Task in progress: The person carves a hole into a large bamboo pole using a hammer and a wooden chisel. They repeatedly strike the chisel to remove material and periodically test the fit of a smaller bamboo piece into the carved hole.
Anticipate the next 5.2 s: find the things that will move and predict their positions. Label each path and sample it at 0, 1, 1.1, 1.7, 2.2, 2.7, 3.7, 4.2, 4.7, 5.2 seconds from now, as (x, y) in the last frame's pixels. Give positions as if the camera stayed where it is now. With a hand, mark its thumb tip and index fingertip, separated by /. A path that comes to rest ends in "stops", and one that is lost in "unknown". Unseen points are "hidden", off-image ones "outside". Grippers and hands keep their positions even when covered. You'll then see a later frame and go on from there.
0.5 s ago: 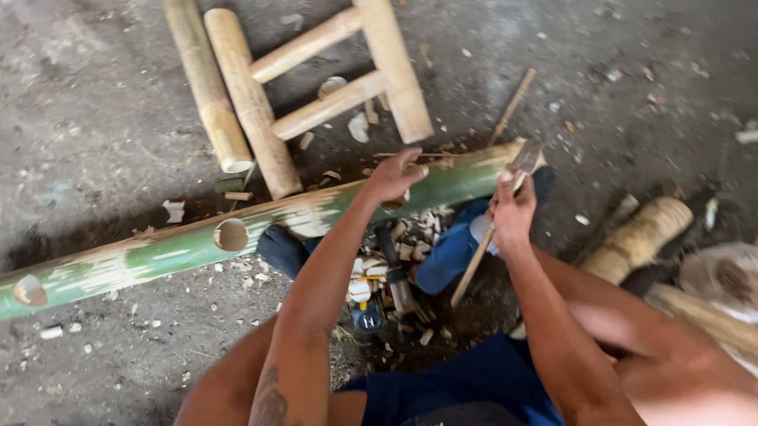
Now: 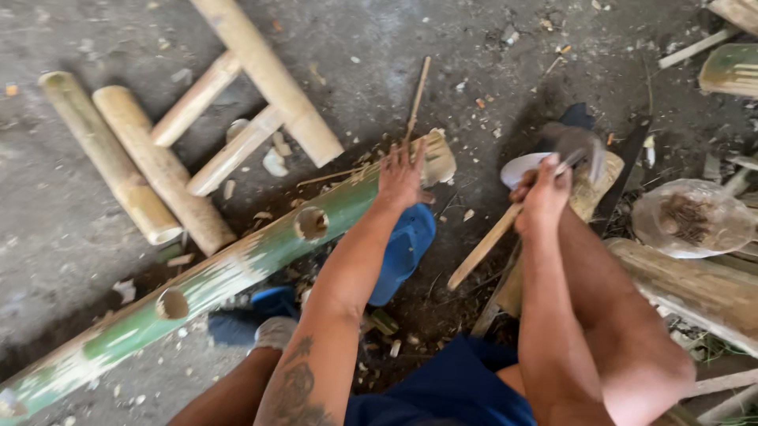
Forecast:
large green bamboo pole with holes: (225, 272) (272, 250) (265, 251) (210, 288) (214, 290) (208, 282) (216, 286) (186, 309) (218, 281) (315, 235)
claw hammer with wooden handle: (527, 202) (580, 135) (531, 145) (555, 160) (539, 124) (486, 148) (518, 160) (503, 220) stops
left hand: (431, 203)/(421, 137) (392, 230)/(383, 162) (397, 232)/(383, 164) (389, 241)/(378, 177) (385, 248)/(376, 184) (396, 248)/(389, 180) (394, 240)/(384, 179) (404, 223)/(391, 173) (190, 308)/(189, 330) (257, 293)/(259, 272)
right hand: (550, 160)/(541, 167) (582, 125)/(569, 150) (536, 135)/(528, 158) (612, 137)/(591, 158) (560, 99)/(551, 126) (496, 137)/(495, 160) (543, 125)/(528, 121) (431, 188)/(433, 187) (494, 136)/(486, 115) (339, 240)/(330, 225)

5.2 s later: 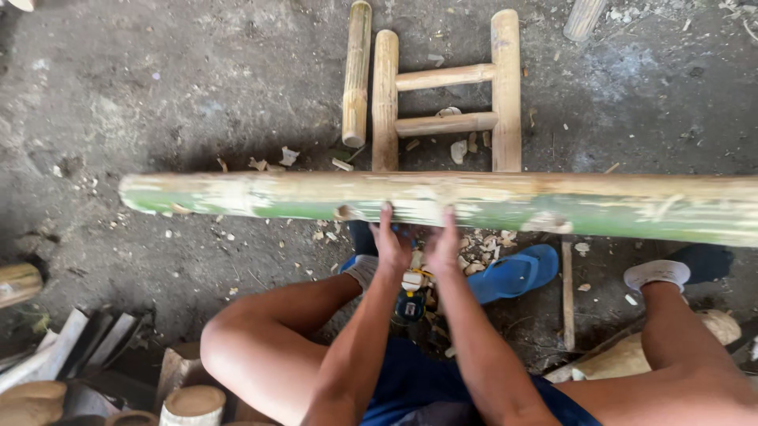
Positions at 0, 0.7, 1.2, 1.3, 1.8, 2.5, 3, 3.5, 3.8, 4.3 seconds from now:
large green bamboo pole with holes: (432, 200) (415, 128) (407, 98) (403, 91) (369, 105) (440, 106) (429, 92) (416, 114) (441, 125) (444, 133)
left hand: (375, 206)/(369, 203) (319, 162)/(321, 119) (381, 154)/(376, 100) (393, 151)/(379, 101) (380, 165)/(365, 116) (310, 168)/(338, 144) (296, 155)/(326, 122) (292, 149)/(315, 123) (308, 163)/(330, 145) (312, 167)/(337, 146)
right hand: (450, 212)/(442, 204) (571, 187)/(535, 146) (604, 185)/(564, 138) (605, 183)/(564, 138) (581, 194)/(548, 147) (531, 126)/(549, 67) (564, 124)/(580, 49) (527, 155)/(537, 94) (503, 164)/(519, 105) (496, 173)/(508, 123)

